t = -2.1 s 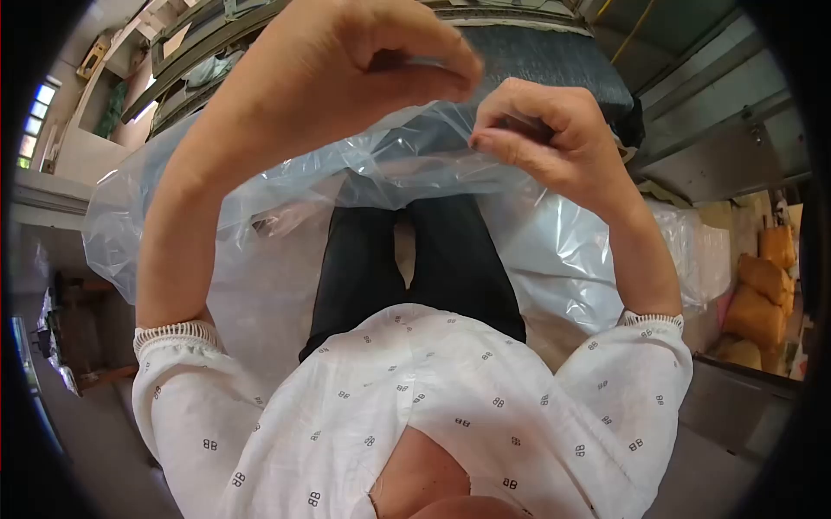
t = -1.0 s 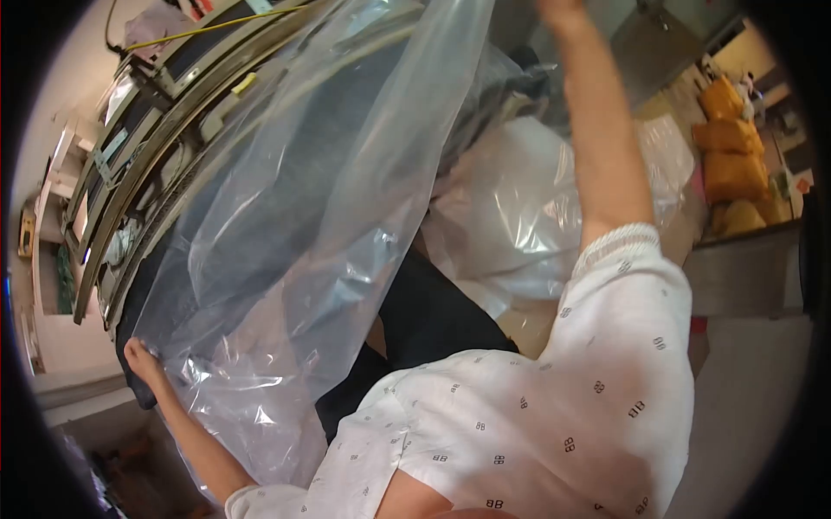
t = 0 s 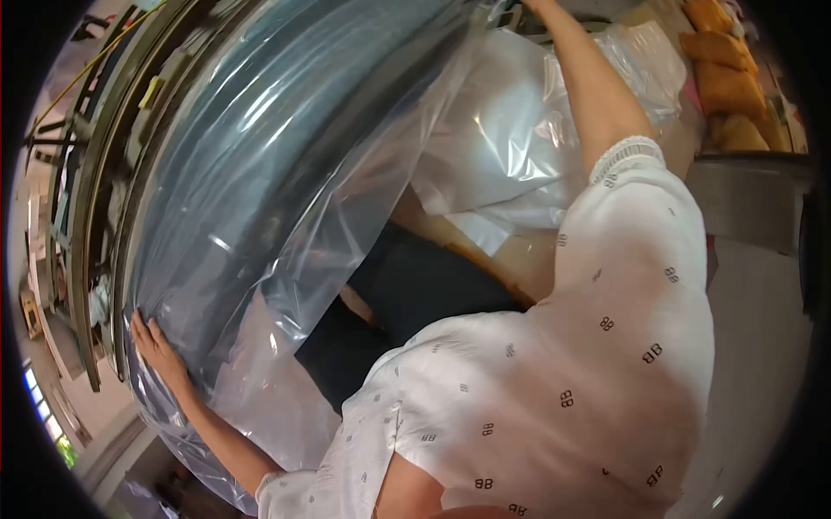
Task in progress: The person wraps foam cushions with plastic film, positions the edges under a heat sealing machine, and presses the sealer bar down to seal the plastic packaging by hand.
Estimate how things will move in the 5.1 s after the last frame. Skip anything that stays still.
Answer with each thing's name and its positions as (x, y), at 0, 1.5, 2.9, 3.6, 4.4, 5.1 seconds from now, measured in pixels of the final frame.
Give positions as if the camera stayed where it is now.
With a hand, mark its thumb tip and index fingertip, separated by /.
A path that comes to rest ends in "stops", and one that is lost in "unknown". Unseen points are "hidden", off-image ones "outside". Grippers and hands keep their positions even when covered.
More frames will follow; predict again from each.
large clear plastic film: (292, 195) (432, 318) (265, 403) (234, 409) (226, 399) (240, 394)
left hand: (150, 321)/(135, 307) (546, 319)/(526, 222) (245, 463)/(241, 459) (126, 388)/(125, 385) (147, 413)/(148, 416) (132, 430)/(132, 422)
right hand: outside (567, 254)/(567, 241) (215, 384)/(182, 382) (174, 382)/(141, 366) (159, 293)/(185, 277) (261, 352)/(278, 335)

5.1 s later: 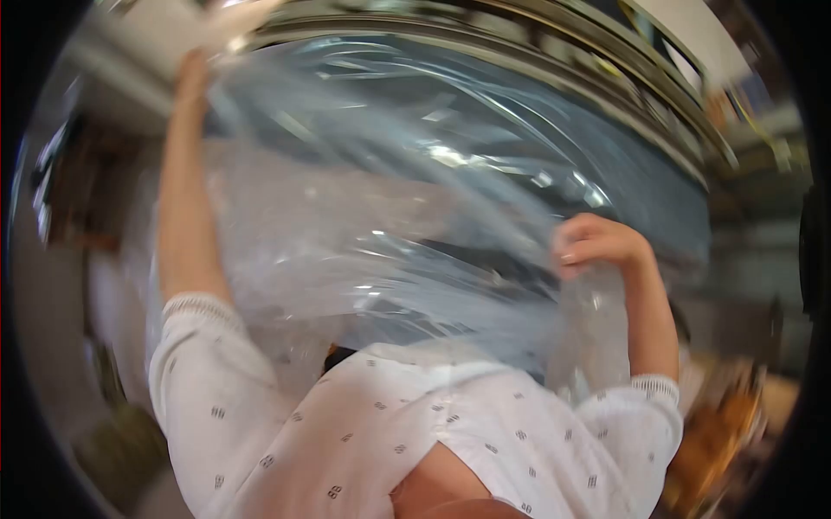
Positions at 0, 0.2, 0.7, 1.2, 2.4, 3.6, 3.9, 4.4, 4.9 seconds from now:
large clear plastic film: (390, 214) (444, 227) (549, 232) (522, 232) (506, 232) (437, 170) (435, 164) (512, 176) (554, 224)
long metal heat sealer bar: (578, 26) (578, 26) (578, 26) (578, 26) (578, 26) (505, 13) (489, 28) (580, 27) (580, 27)
left hand: (204, 50)/(213, 50) (227, 56)/(221, 56) (247, 54)/(241, 55) (174, 87)/(171, 90) (123, 170)/(123, 165) (291, 22)/(280, 23) (254, 30)/(256, 29) (255, 26)/(257, 28) (369, 60)/(368, 45)
right hand: (564, 255)/(565, 261) (583, 319)/(583, 318) (749, 282)/(751, 279) (679, 230)/(687, 215) (699, 167)/(695, 158) (700, 160)/(705, 170) (709, 162)/(706, 160) (705, 184)/(709, 191) (691, 233)/(696, 224)

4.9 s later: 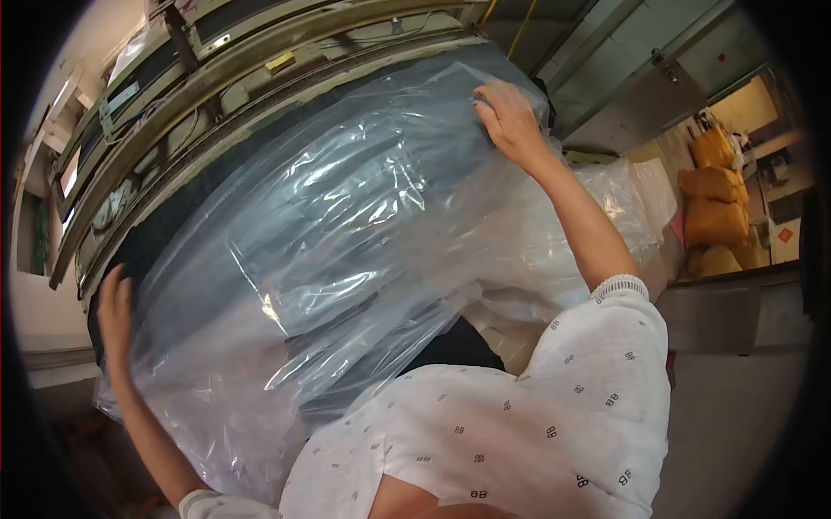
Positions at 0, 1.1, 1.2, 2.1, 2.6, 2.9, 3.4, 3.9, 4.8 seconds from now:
large clear plastic film: (331, 253) (354, 291) (343, 300) (280, 255) (279, 246) (272, 232) (298, 260) (260, 302) (214, 322)
long metal heat sealer bar: (214, 75) (214, 75) (214, 75) (214, 75) (204, 120) (200, 77) stops
left hand: (124, 284)/(119, 269) (233, 437)/(228, 436) (215, 434)/(213, 434) (101, 242)/(102, 242) (98, 251)/(100, 260) (101, 253)/(102, 263) (136, 305)/(129, 299) (243, 169)/(225, 146) (204, 508)/(175, 483)
right hand: (482, 107)/(483, 91) (409, 75)/(406, 68) (404, 71)/(402, 70) (407, 38)/(414, 37) (418, 30)/(430, 33) (416, 27)/(425, 35) (496, 74)/(499, 80) (333, 220)/(303, 183) (249, 125)/(247, 124)

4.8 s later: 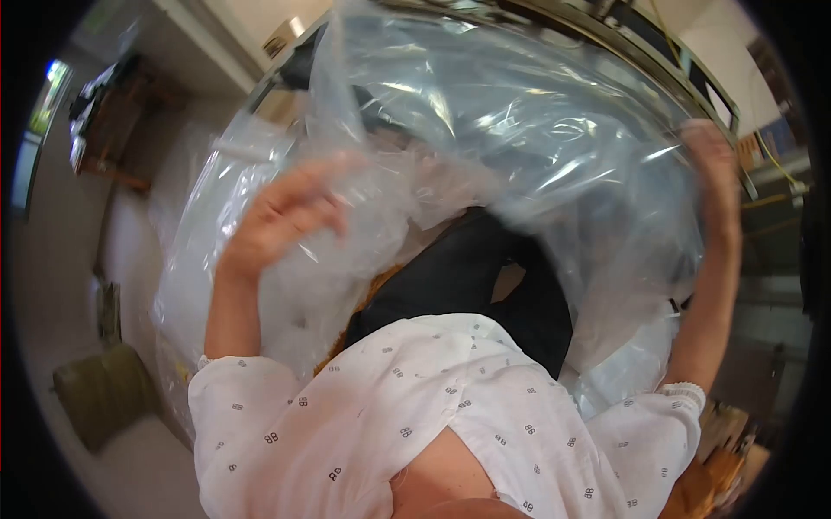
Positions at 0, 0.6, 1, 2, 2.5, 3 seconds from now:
large clear plastic film: (506, 149) (654, 227) (648, 245) (562, 210) (537, 215) (559, 275)
left hand: (328, 217)/(352, 165) (590, 360)/(607, 350) (620, 261)/(636, 201) (516, 191)/(511, 179) (115, 71)/(136, 53) (357, 28)/(350, 25)
right hand: (694, 138)/(685, 131) (636, 250)/(622, 229) (623, 270)/(629, 238) (574, 262)/(589, 194) (667, 231)/(674, 223) (628, 440)/(628, 437)

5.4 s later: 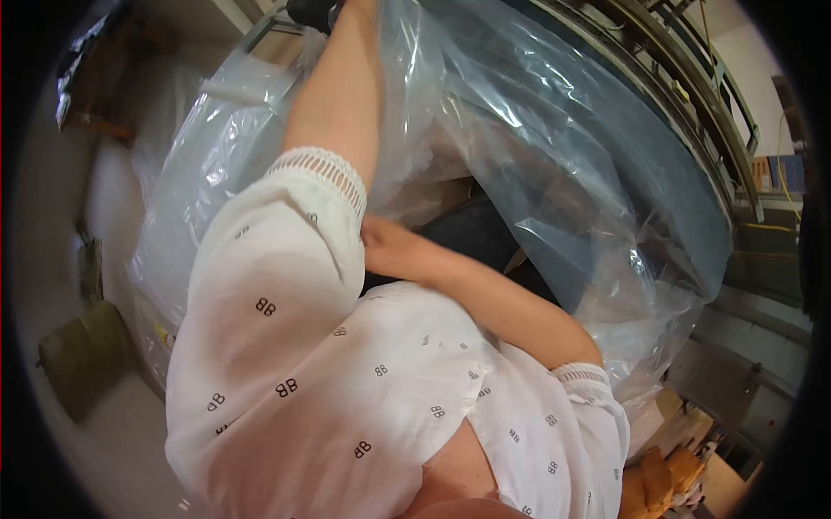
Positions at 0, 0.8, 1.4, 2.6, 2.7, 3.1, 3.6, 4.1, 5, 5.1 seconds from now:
large clear plastic film: (519, 169) (472, 124) (552, 173) (605, 246) (603, 230) (616, 218) (608, 219) (608, 218) (545, 129) (545, 127)
left hand: outside outside outside outside outside outside outside (240, 13)/(245, 8) outside outside
right hand: (338, 251)/(339, 217) (513, 152)/(501, 147) (705, 296)/(697, 284) (691, 313)/(713, 299) (692, 298)/(710, 290) (721, 256)/(718, 257) (717, 221)/(720, 218) (730, 215)/(732, 214) (737, 215)/(738, 217) (737, 214)/(738, 216)

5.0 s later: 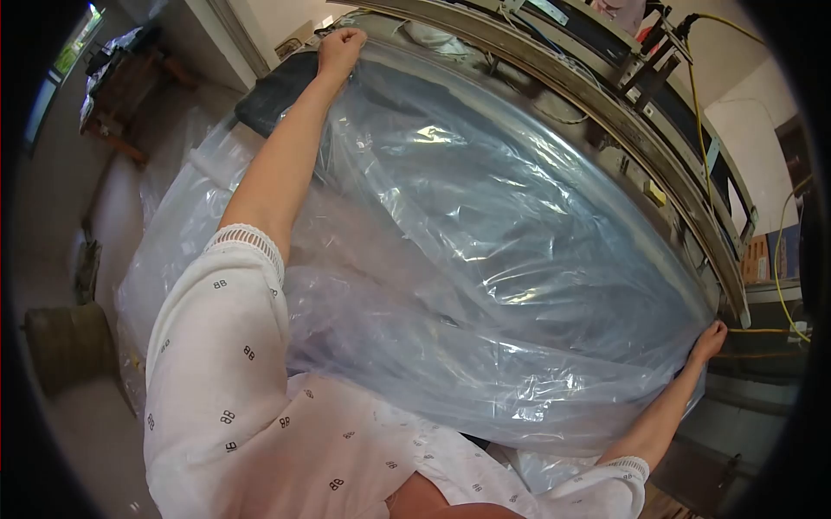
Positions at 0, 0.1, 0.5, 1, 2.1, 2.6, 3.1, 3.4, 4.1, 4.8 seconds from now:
large clear plastic film: (474, 253) (474, 252) (472, 248) (464, 246) (425, 290) (505, 401) (526, 389) (493, 389) (485, 341) (474, 285)
long metal heat sealer bar: (604, 110) (604, 110) (575, 125) (700, 264) stops
left hand: (365, 35)/(363, 36) (366, 34)/(364, 36) (347, 36)/(346, 38) (348, 35)/(350, 43) (225, 54)/(232, 44) (595, 327)/(623, 296) (305, 146)/(310, 132) (189, 65)/(190, 58) unknown
right hand: (718, 320)/(720, 321) (718, 320)/(720, 320) (721, 325)/(720, 335) (717, 322)/(718, 329) (687, 373)/(685, 374) (631, 399)/(631, 406) (640, 420)/(643, 417) (545, 459)/(545, 459) unknown

